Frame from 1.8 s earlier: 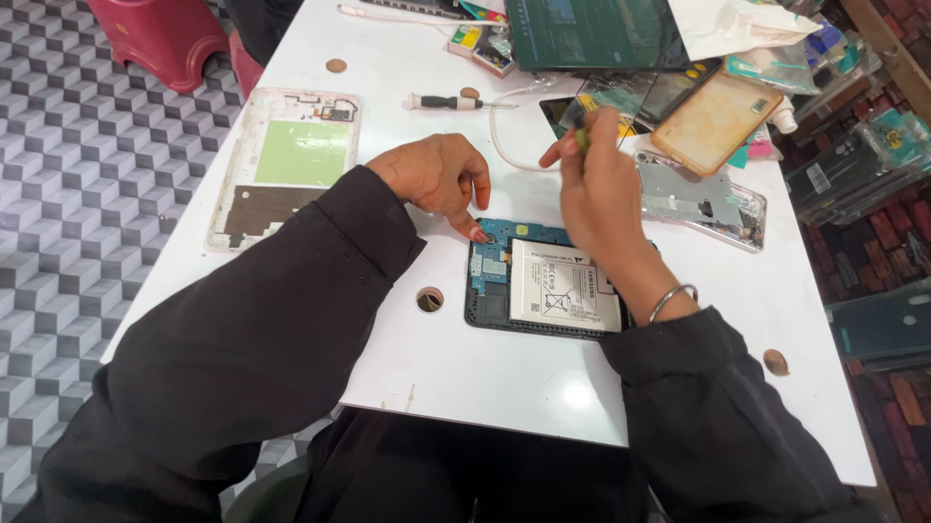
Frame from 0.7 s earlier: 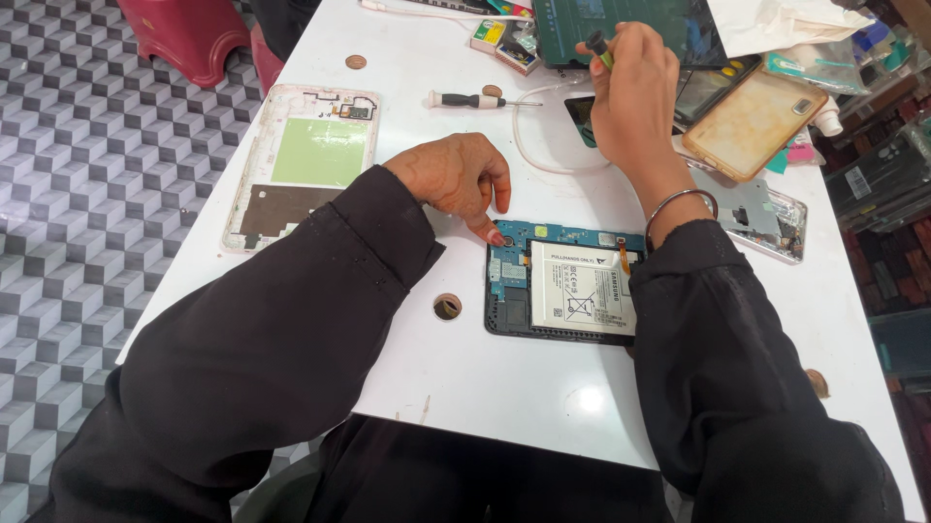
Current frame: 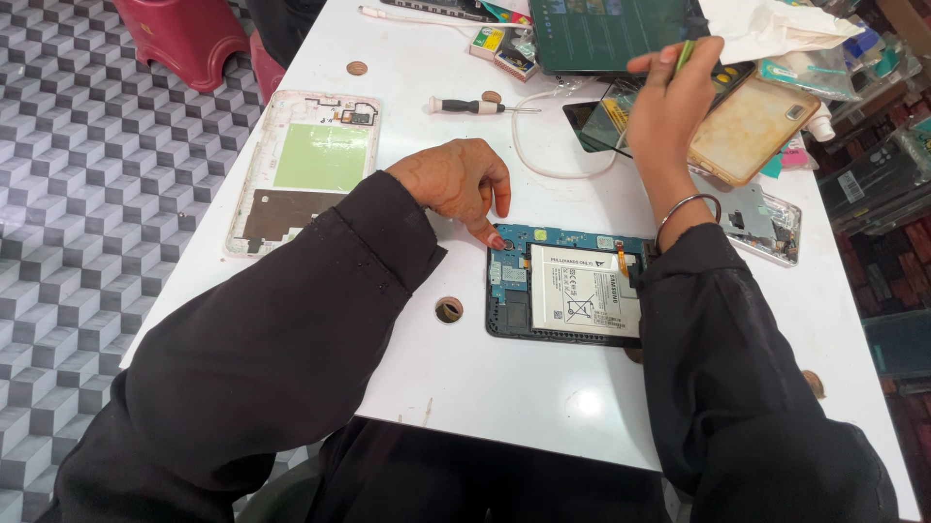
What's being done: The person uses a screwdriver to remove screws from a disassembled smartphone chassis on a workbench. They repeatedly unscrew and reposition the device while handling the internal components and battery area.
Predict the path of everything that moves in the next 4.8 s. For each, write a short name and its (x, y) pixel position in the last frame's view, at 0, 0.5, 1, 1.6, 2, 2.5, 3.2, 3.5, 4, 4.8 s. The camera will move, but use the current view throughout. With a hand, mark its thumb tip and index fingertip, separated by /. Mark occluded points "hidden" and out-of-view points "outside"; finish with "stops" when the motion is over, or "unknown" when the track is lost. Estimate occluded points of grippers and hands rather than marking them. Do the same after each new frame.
green and black precision screwdriver: (682, 58) (662, 51) (602, 65) (605, 67) (650, 60) (663, 54) (656, 61) (680, 52) (695, 75) (560, 226)
left hand: (493, 252)/(495, 220) (492, 253)/(496, 219) (492, 253)/(496, 220) (494, 253)/(496, 218) (495, 254)/(496, 219) (494, 254)/(498, 219) (493, 253)/(497, 218) (494, 253)/(500, 219) (496, 253)/(517, 221) (492, 246)/(499, 227)
right hand: (673, 40)/(679, 51) (644, 29)/(648, 50) (588, 63)/(612, 63) (592, 63)/(614, 61) (638, 47)/(657, 62) (650, 38)/(663, 47) (643, 49)/(662, 63) (669, 40)/(679, 43) (670, 54)/(675, 57) (524, 242)/(522, 210)

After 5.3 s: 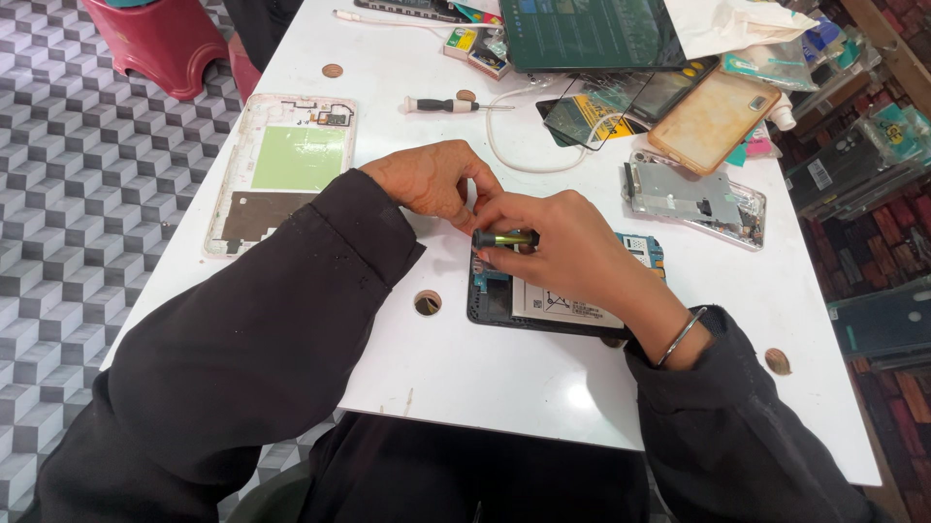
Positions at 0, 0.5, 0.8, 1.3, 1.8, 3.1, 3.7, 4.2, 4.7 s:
green and black precision screwdriver: (521, 240) (514, 248) (511, 254) (509, 264) (495, 258) (482, 249) (494, 252) stops
right hand: (485, 261)/(479, 233) (492, 260)/(483, 241) (483, 267)/(473, 251) (485, 270)/(475, 260) (476, 271)/(460, 252) (470, 263)/(464, 239) (510, 273)/(477, 242) (498, 264)/(472, 237) (483, 272)/(477, 257)

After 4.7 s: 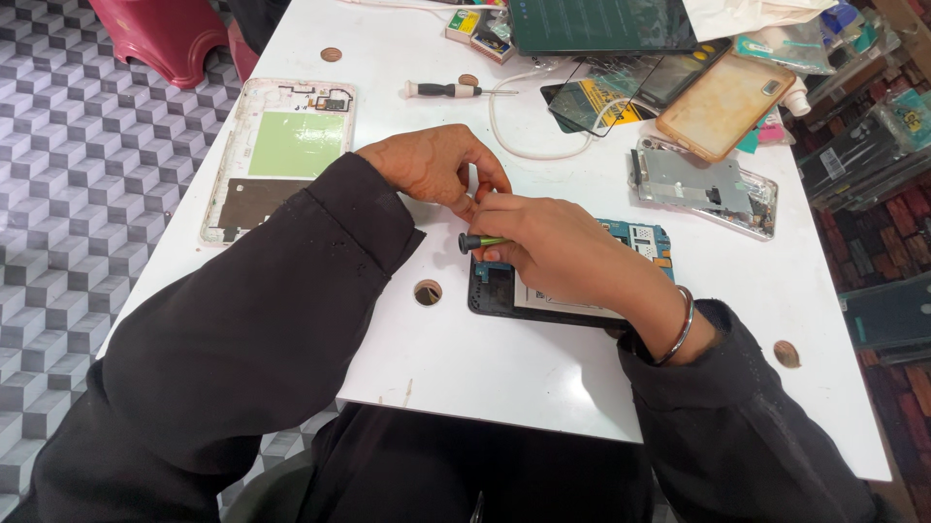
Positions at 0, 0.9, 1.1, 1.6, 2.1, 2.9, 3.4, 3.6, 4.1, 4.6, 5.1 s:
right hand: (485, 262)/(479, 247) (481, 255)/(475, 240) (480, 258)/(474, 240) (477, 260)/(472, 240) (477, 259)/(475, 243) (486, 254)/(473, 244) (494, 250)/(469, 254) (502, 250)/(470, 257) (487, 250)/(468, 249) (490, 245)/(468, 248) (477, 257)/(462, 241)

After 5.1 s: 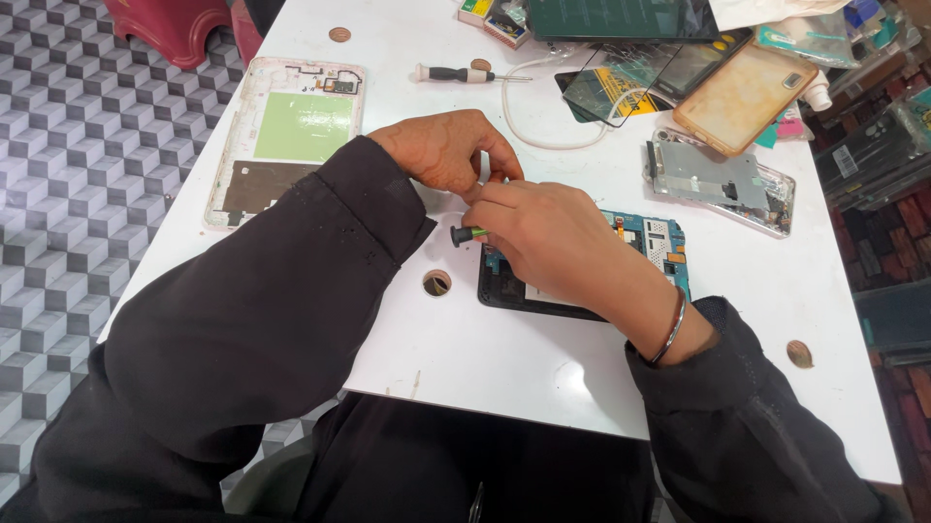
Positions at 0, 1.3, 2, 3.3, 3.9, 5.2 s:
green and black precision screwdriver: (500, 231) (481, 238) (514, 225) (511, 229) (512, 237) (522, 224)
right hand: (487, 246)/(472, 229) (483, 246)/(471, 231) (492, 240)/(480, 219) (490, 249)/(486, 230) (496, 258)/(486, 239) (506, 239)/(487, 238)

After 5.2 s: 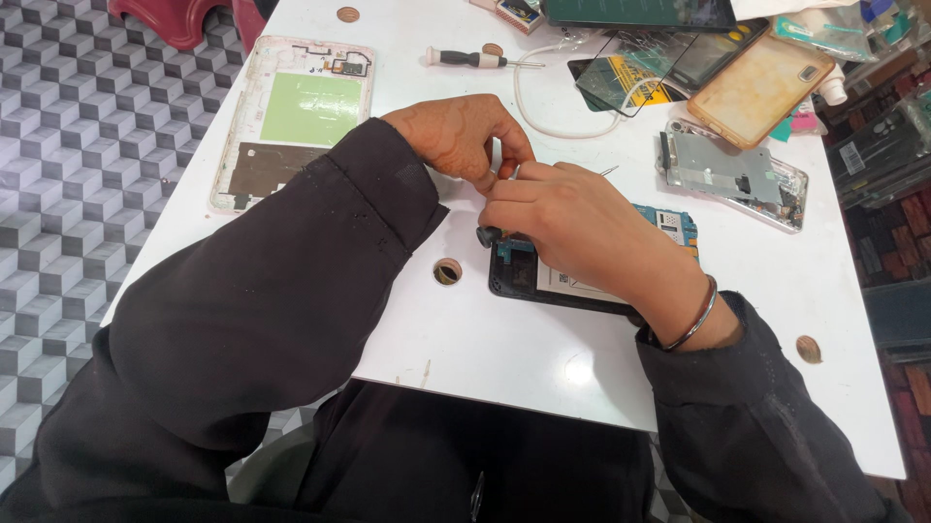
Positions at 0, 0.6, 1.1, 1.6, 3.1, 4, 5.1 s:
green and black precision screwdriver: (534, 212) (533, 216) (535, 216) (533, 219) (535, 225) (540, 230) (578, 148)
left hand: (484, 202)/(522, 178) (486, 202)/(524, 179) (487, 206)/(522, 180) (484, 202)/(526, 179) (487, 202)/(529, 179) (488, 206)/(529, 181) (507, 214)/(538, 192)
right hand: (517, 227)/(497, 225) (520, 229)/(500, 228) (514, 230)/(495, 226) (519, 231)/(495, 227) (529, 242)/(499, 237) (534, 245)/(509, 232) (573, 150)/(564, 128)

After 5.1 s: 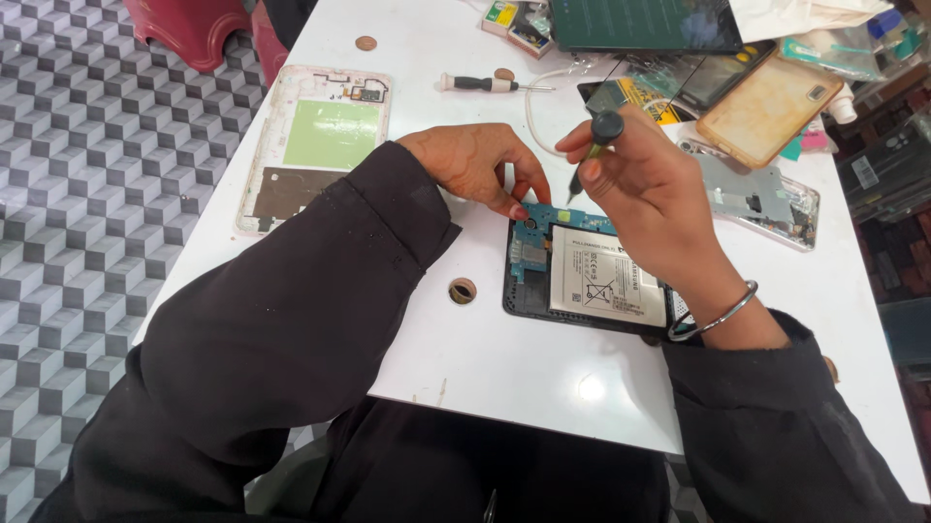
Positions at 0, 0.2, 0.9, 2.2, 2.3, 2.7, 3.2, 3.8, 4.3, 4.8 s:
green and black precision screwdriver: (588, 164) (587, 156) (558, 188) (558, 189) (557, 190) (556, 189) (556, 185) (562, 185) (557, 188) (539, 208)
left hand: (518, 228)/(548, 205) (515, 242)/(543, 207) (511, 246)/(519, 207) (510, 248)/(530, 206) (509, 247)/(519, 209) (503, 251)/(526, 205) (503, 263)/(536, 206) (503, 252)/(529, 203) stops
right hand: (583, 166)/(574, 145) (588, 161)/(653, 67) (555, 186)/(595, 133) (556, 190)/(596, 146) (554, 193)/(593, 140) (554, 193)/(591, 144) (555, 190)/(590, 136) (563, 188)/(602, 135) (557, 191)/(595, 146) (541, 224)/(570, 176)

